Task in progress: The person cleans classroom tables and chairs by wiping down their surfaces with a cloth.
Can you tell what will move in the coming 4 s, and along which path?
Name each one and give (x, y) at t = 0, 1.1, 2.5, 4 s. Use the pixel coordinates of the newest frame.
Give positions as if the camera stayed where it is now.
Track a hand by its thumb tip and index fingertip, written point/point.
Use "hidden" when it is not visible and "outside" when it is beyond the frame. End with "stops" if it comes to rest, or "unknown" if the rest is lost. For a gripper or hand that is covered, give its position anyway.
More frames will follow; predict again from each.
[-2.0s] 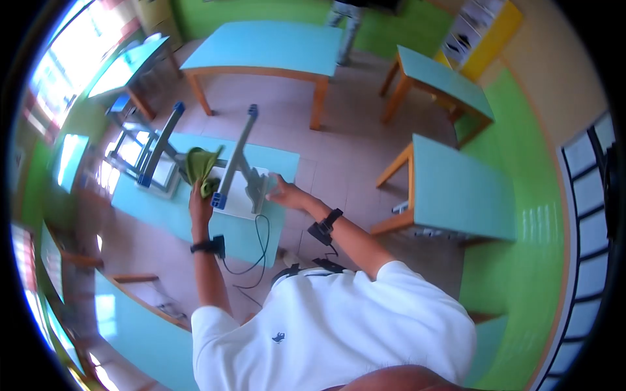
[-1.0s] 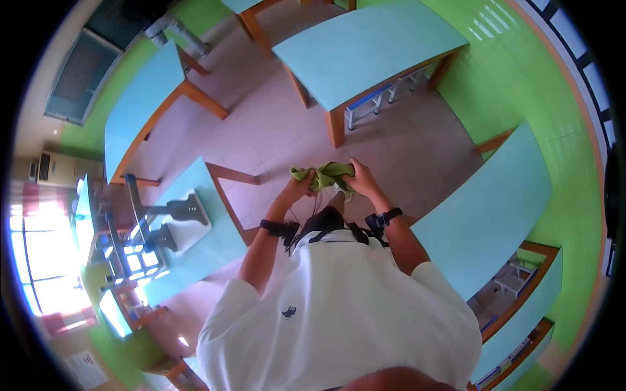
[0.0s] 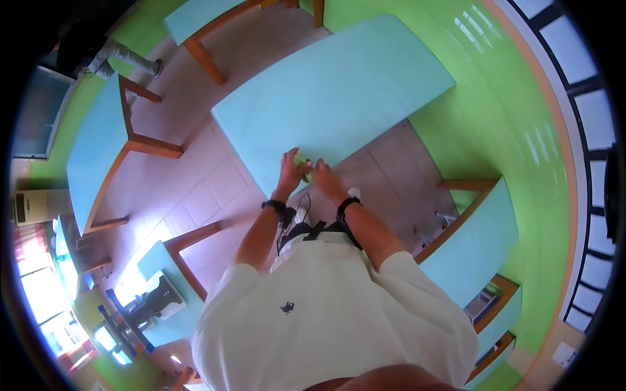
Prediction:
green cleaning cloth: (303, 166) (348, 129) (406, 68) (392, 79)
left hand: (308, 162)/(298, 151) (354, 131)/(340, 122) (396, 120)/(386, 102) (394, 121)/(375, 120)
right hand: (315, 177)/(305, 166) (383, 141)/(373, 134) (418, 68)/(420, 64) (394, 82)/(391, 81)

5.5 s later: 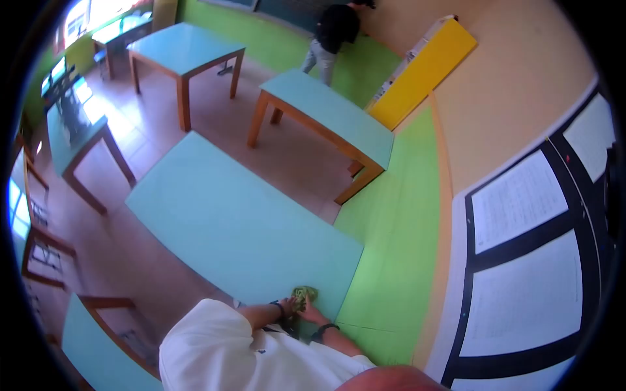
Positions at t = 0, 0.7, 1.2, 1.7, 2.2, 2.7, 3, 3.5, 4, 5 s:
green cleaning cloth: (302, 297) (217, 260) (278, 280) (226, 281) (203, 274) (179, 242) (147, 210) (141, 193) (106, 213) (52, 171)
left hand: (288, 318)/(301, 312) (213, 278)/(211, 267) (262, 296)/(273, 281) (219, 296)/(232, 283) (194, 291)/(204, 284) (171, 261)/(177, 246) (142, 225)/(145, 213) (132, 209)/(137, 199) (94, 212)/(97, 211) (46, 170)/(48, 173)
right hand: (294, 309)/(307, 293) (214, 256)/(216, 241) (293, 287)/(295, 282) (229, 289)/(232, 283) (204, 287)/(206, 275) (182, 253)/(187, 242) (150, 220)/(153, 209) (146, 196)/(150, 193) (117, 225)/(121, 216) (61, 163)/(62, 160)

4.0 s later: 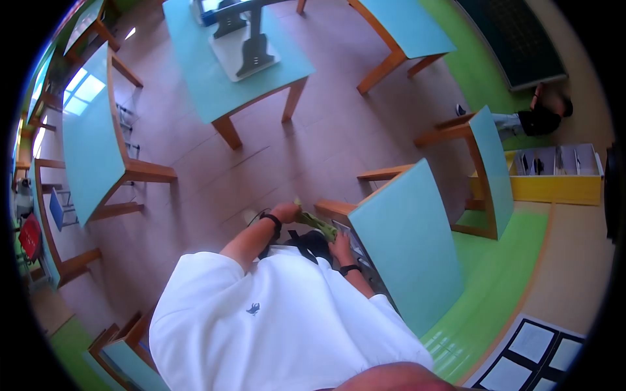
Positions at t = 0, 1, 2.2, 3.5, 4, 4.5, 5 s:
green cleaning cloth: (316, 223) (198, 119) (198, 74) (208, 75) (193, 57) (201, 70) (200, 67)
left hand: (300, 218)/(302, 215) (183, 116)/(187, 120) (189, 64)/(192, 58) (196, 96)/(205, 79) (191, 65)/(194, 49) (200, 78)/(201, 67) (195, 78)/(201, 67)
right hand: (332, 241)/(339, 233) (218, 110)/(219, 104) (197, 90)/(207, 86) (194, 96)/(206, 89) (200, 97)/(214, 91) (203, 101)/(211, 94) (197, 100)/(212, 91)

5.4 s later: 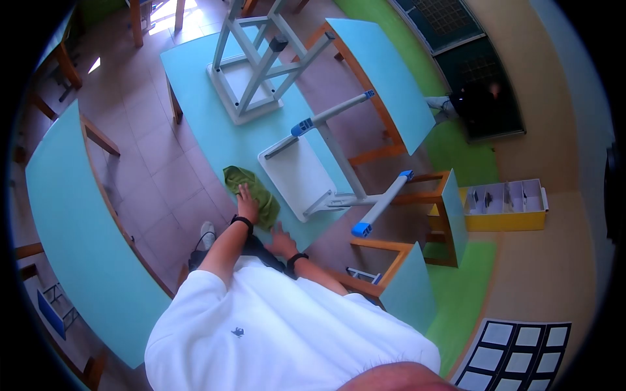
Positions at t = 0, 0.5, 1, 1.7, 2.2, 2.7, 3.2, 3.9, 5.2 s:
green cleaning cloth: (252, 195) (226, 157) (265, 202) (242, 194) (272, 238) (263, 229) (286, 246) (244, 196) (207, 127)
left hand: (255, 216)/(252, 201) (231, 169)/(227, 166) (269, 222)/(266, 208) (242, 209)/(240, 205) (256, 247)/(263, 240) (246, 252)/(256, 238) (262, 258)/(265, 256) (225, 202)/(230, 194) (203, 138)/(201, 124)
right hand: (264, 247)/(272, 228) (271, 250)/(275, 226) (278, 247)/(276, 234) (249, 224)/(248, 211) (279, 262)/(280, 252) (266, 249)/(264, 231) (297, 267)/(294, 249) (242, 201)/(245, 196) (218, 158)/(216, 147)

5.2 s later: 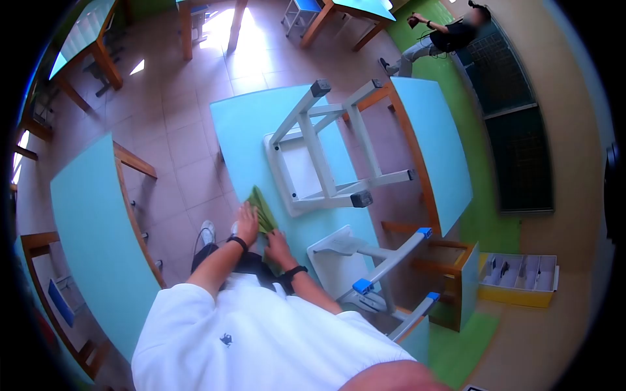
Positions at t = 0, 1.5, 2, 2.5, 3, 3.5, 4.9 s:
green cleaning cloth: (260, 212) (244, 162) (227, 128) (236, 159) (199, 198) (140, 250) (91, 172)
left hand: (255, 224)/(254, 207) (234, 170)/(234, 160) (230, 132)/(230, 122) (236, 164)/(234, 151) (197, 209)/(184, 197) (152, 265)/(145, 259) (128, 272)/(120, 268)
right hand: (268, 247)/(267, 235) (239, 185)/(244, 181) (227, 138)/(239, 125) (235, 179)/(241, 175) (214, 200)/(210, 192) (141, 250)/(140, 244) (97, 175)/(90, 181)

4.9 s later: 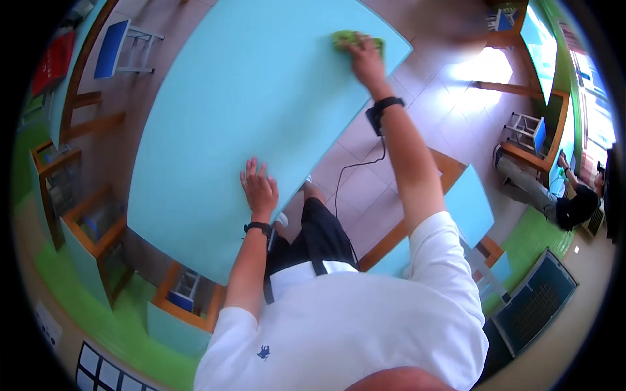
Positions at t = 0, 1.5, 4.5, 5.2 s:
green cleaning cloth: (358, 43) (223, 260) (125, 212) hidden
left hand: (268, 177)/(264, 165) (225, 273)/(203, 264) unknown
right hand: (358, 56)/(342, 44) (220, 260)/(218, 245) (127, 222)/(128, 210) unknown

